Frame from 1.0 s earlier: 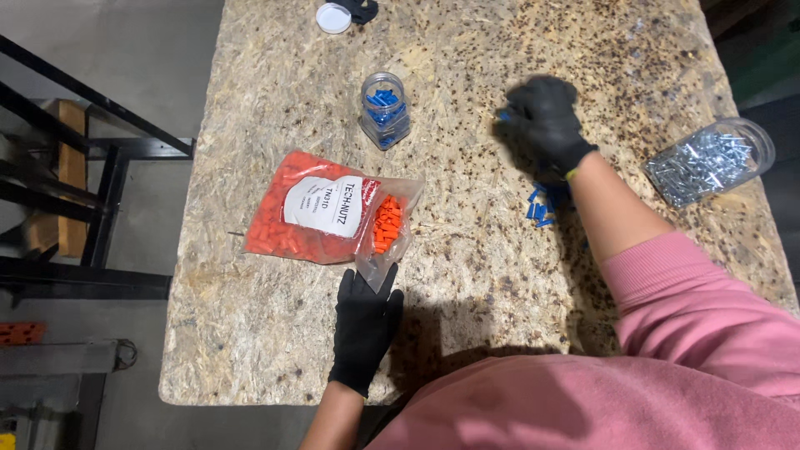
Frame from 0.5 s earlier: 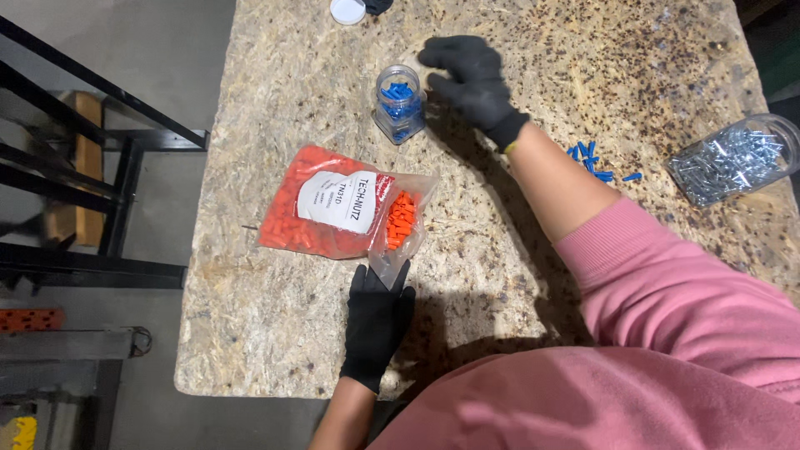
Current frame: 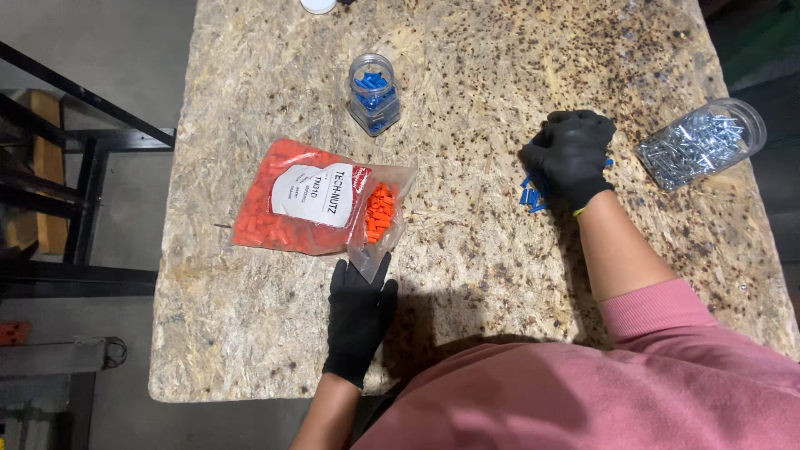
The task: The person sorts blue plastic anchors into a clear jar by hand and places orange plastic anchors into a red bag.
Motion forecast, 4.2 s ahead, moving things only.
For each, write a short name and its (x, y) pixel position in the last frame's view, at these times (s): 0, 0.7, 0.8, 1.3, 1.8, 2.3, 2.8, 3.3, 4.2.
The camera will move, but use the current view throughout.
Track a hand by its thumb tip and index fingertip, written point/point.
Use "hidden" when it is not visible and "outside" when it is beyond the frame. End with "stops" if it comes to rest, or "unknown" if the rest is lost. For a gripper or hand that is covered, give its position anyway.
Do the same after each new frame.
blue plastic anchor: hidden (494, 117) (445, 96) hidden hidden hidden hidden hidden hidden
blue plastic anchor: hidden hidden hidden hidden (541, 149) (539, 153) (477, 63) hidden hidden
right hand: (522, 148)/(538, 151) (483, 125)/(494, 113) (444, 104)/(451, 85) (467, 47)/(470, 39) (540, 143)/(542, 139) (534, 155)/(543, 150) (469, 75)/(464, 58) (411, 51)/(405, 40) (524, 170)/(538, 172)

